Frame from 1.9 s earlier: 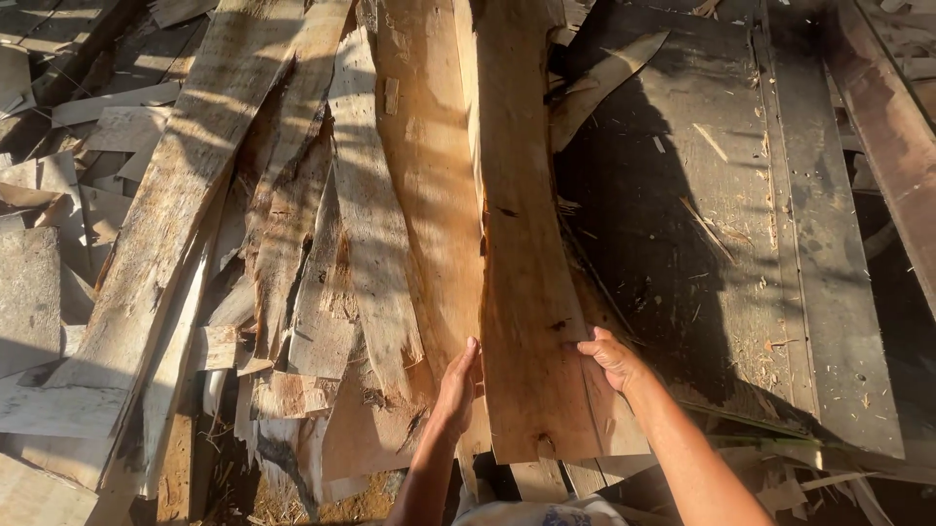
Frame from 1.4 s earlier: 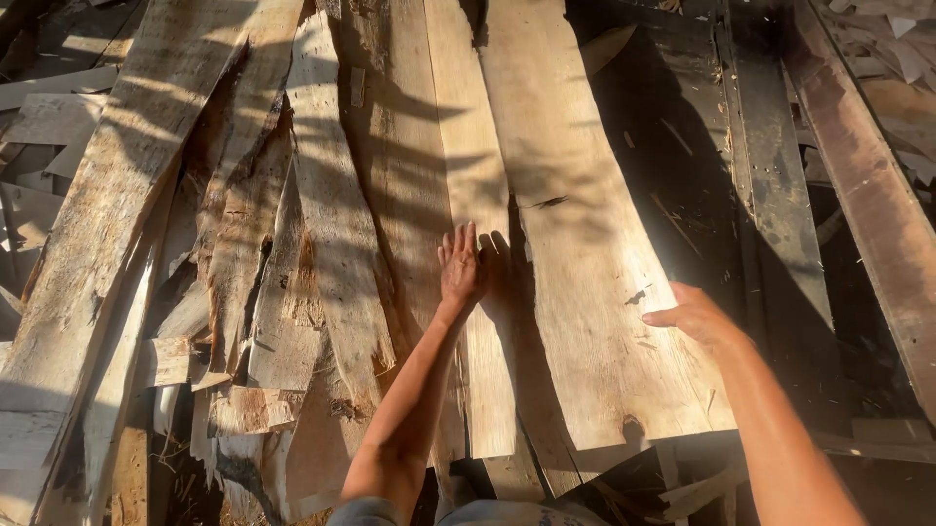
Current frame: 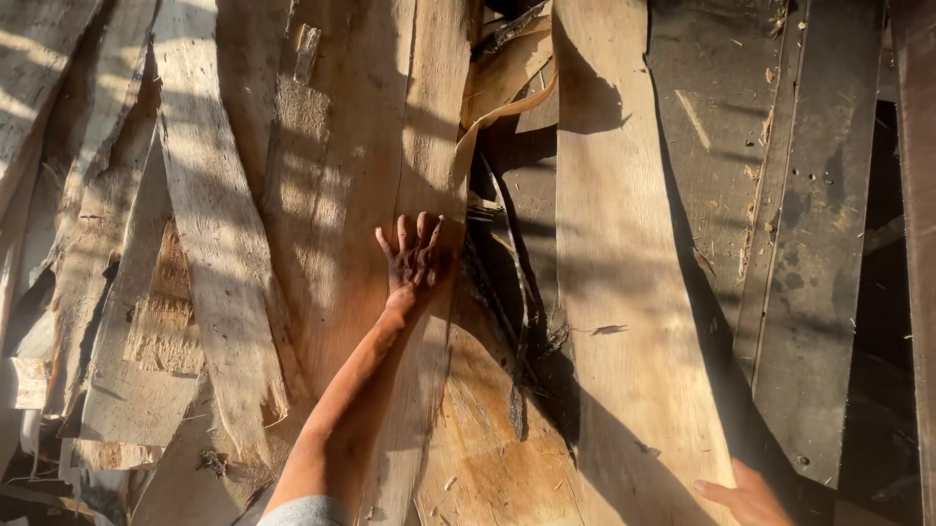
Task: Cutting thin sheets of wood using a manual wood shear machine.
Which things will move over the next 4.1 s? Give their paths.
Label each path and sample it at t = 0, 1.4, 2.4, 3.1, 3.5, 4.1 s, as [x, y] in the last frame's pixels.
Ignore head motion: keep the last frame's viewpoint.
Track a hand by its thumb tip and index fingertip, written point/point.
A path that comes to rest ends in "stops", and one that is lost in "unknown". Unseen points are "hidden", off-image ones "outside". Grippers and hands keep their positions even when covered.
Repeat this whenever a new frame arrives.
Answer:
wide tan wood veneer sheet: [614, 234] [666, 174] [713, 279] [685, 273] [729, 343] [696, 323]
left hand: [456, 253]/[441, 216] [456, 218]/[440, 185] [601, 514]/[609, 488] outside/[583, 511] [639, 479]/[630, 475] [623, 498]/[625, 493]
right hand: [697, 479]/[719, 450] [679, 135]/[685, 102] [701, 460]/[755, 436] outside outside outside

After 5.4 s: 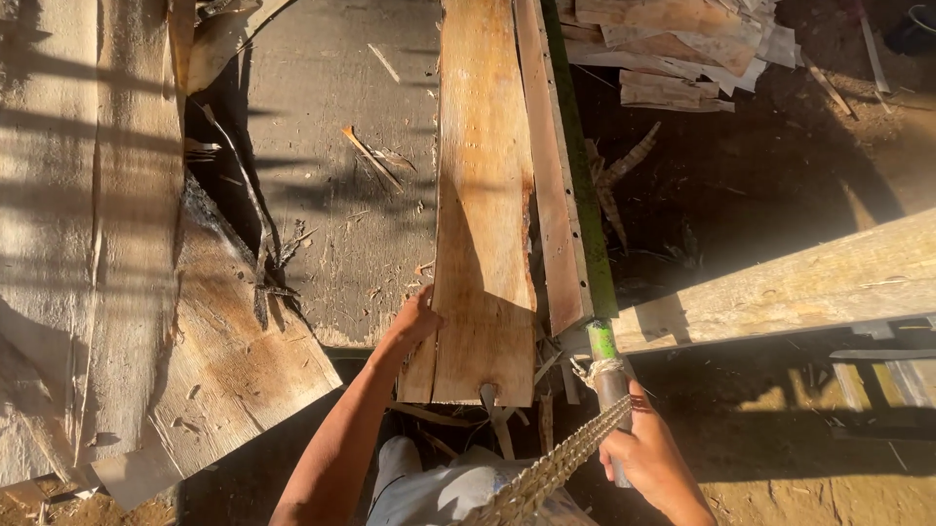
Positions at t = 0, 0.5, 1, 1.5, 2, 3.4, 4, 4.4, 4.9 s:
wide tan wood veneer sheet: [486, 175] [482, 167] [484, 163] [485, 181] [458, 180] [457, 187] [469, 214] [482, 211] [487, 199]
green shear blade lever with metal handle: [563, 161] [566, 172] [546, 187] [539, 209] [559, 197] [565, 183] [579, 176] [567, 182] [570, 178]
left hand: [446, 322]/[433, 283] [441, 305]/[434, 269] [435, 290]/[430, 255] [441, 292]/[435, 256] [395, 301]/[376, 261] [433, 362]/[408, 320] [445, 422]/[428, 367] [460, 403]/[439, 358] [467, 366]/[445, 323]
right hand: [598, 429]/[599, 395] [596, 425]/[612, 385] [566, 422]/[577, 405] [538, 412]/[540, 406] [572, 413]/[580, 398] [574, 421]/[568, 402] [616, 424]/[611, 401] [592, 422]/[589, 396] [578, 413]/[586, 390]

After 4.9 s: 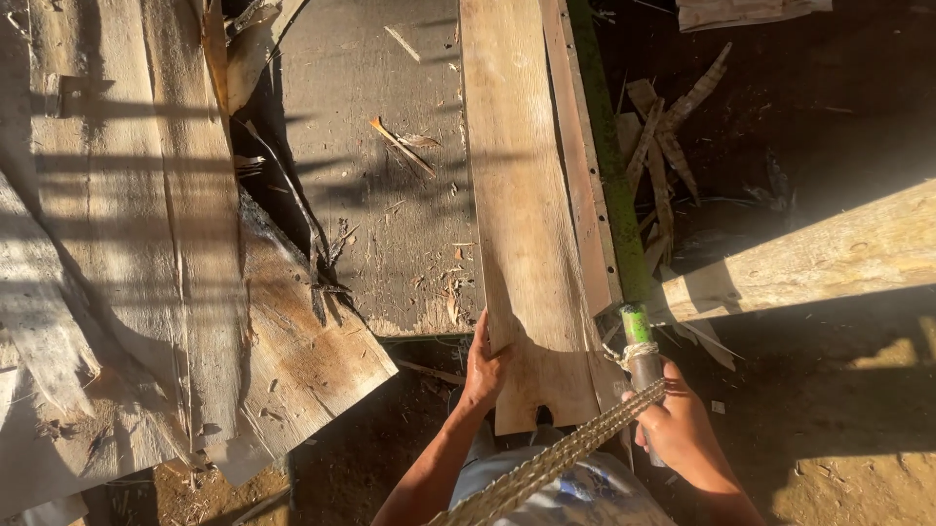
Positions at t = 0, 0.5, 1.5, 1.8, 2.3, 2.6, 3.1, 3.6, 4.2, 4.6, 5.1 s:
wide tan wood veneer sheet: [518, 183] [515, 156] [512, 162] [515, 172] [517, 208] [522, 199] [480, 158] [469, 160] [414, 235] [420, 342] outside
green shear blade lever with metal handle: [592, 153] [598, 162] [572, 187] [591, 194] [606, 204] [572, 133] stops
left hand: [510, 352]/[486, 311] [505, 291]/[482, 251] [497, 282]/[477, 243] [491, 282]/[467, 251] [495, 323]/[484, 314] [505, 331]/[491, 326] [474, 306]/[467, 292] [468, 259]/[473, 259] [445, 234]/[445, 217] [444, 295]/[432, 266] [188, 408]/[134, 382]
right hand: [624, 397]/[633, 373] [631, 397]/[646, 381] [590, 391]/[606, 375] [607, 392]/[622, 377] [652, 374]/[632, 365] [584, 363]/[567, 365] [578, 395]/[586, 389] [543, 386]/[547, 372] [523, 474]/[534, 423] [581, 490]/[578, 448] unknown

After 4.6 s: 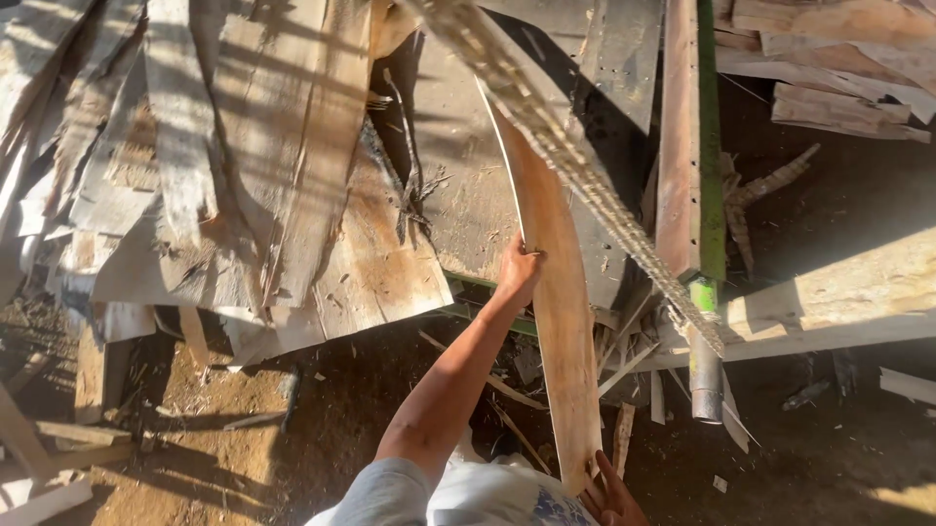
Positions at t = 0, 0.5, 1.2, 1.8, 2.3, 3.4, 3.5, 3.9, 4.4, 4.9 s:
wide tan wood veneer sheet: [553, 248] [202, 218] outside outside outside hidden hidden hidden hidden hidden
narrow ragged wood veneer strip: [178, 102] [178, 102] [178, 102] [231, 96] [234, 111] [467, 153] [505, 138] [610, 205] [610, 224] [633, 202]
green shear blade lever with metal handle: [690, 139] [690, 139] [690, 139] [690, 139] [690, 139] [690, 139] [690, 139] [690, 139] [725, 175] [740, 157]
left hand: [541, 254]/[537, 227] [339, 248]/[309, 211] [82, 305]/[36, 300] [263, 217]/[209, 188] [217, 175]/[222, 160] [450, 208]/[449, 176] [483, 222]/[486, 191] [571, 324]/[572, 305] [576, 330]/[575, 297] [598, 317]/[591, 286]

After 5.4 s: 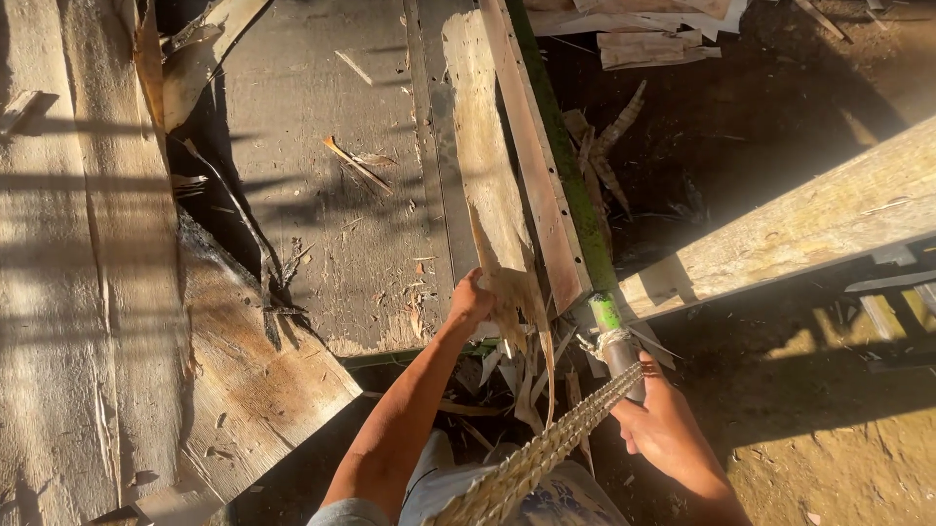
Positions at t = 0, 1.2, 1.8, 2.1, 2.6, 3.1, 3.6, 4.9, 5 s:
narrow ragged wood veneer strip: [490, 175] [443, 195] [460, 216] [476, 211] [497, 181] [492, 188] [446, 228] [331, 274] [321, 269]
green shear blade lever with metal handle: [544, 153] [535, 168] [539, 163] [546, 166] [537, 176] [535, 193] [528, 195] [541, 210] [546, 207]
left hand: [491, 301]/[480, 269] [450, 315]/[425, 287] [451, 306]/[450, 295] [479, 311]/[460, 276] [497, 273]/[478, 238] [493, 266]/[473, 233] [432, 331]/[430, 302] [415, 261]/[422, 258] [416, 258]/[423, 257]
right hand: [607, 397]/[617, 367] [581, 401]/[595, 375] [592, 405]/[599, 373] [595, 405]/[607, 365] [588, 403]/[605, 358] [578, 394]/[591, 363] [570, 405]/[585, 379] [584, 402]/[604, 376] [592, 405]/[613, 379]

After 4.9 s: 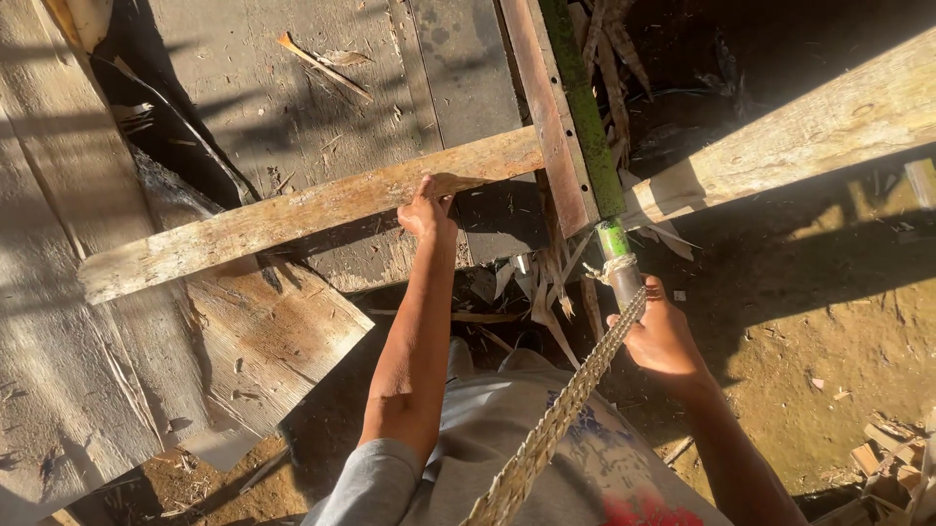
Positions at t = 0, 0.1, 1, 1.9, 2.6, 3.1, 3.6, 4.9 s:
narrow ragged wood veneer strip: [329, 205] [318, 201] [333, 225] [338, 256] [369, 257] [328, 182] [354, 177] [229, 289]
green shear blade lever with metal handle: [559, 102] [565, 97] [545, 91] [515, 41] [591, 68] [563, 67] [548, 82] [602, 159]
left hand: [418, 182]/[424, 177] [419, 178]/[425, 175] [437, 225]/[426, 228] [303, 251]/[301, 251] [319, 219]/[354, 218] [362, 185]/[359, 163] [374, 179]/[371, 165] [289, 332]/[259, 322]
right hand: [614, 315]/[634, 287] [624, 319]/[645, 289] [598, 321]/[608, 307] [539, 364]/[538, 355] [671, 307]/[652, 259] [631, 296]/[645, 264] [593, 300]/[609, 275] [461, 373]/[457, 355]

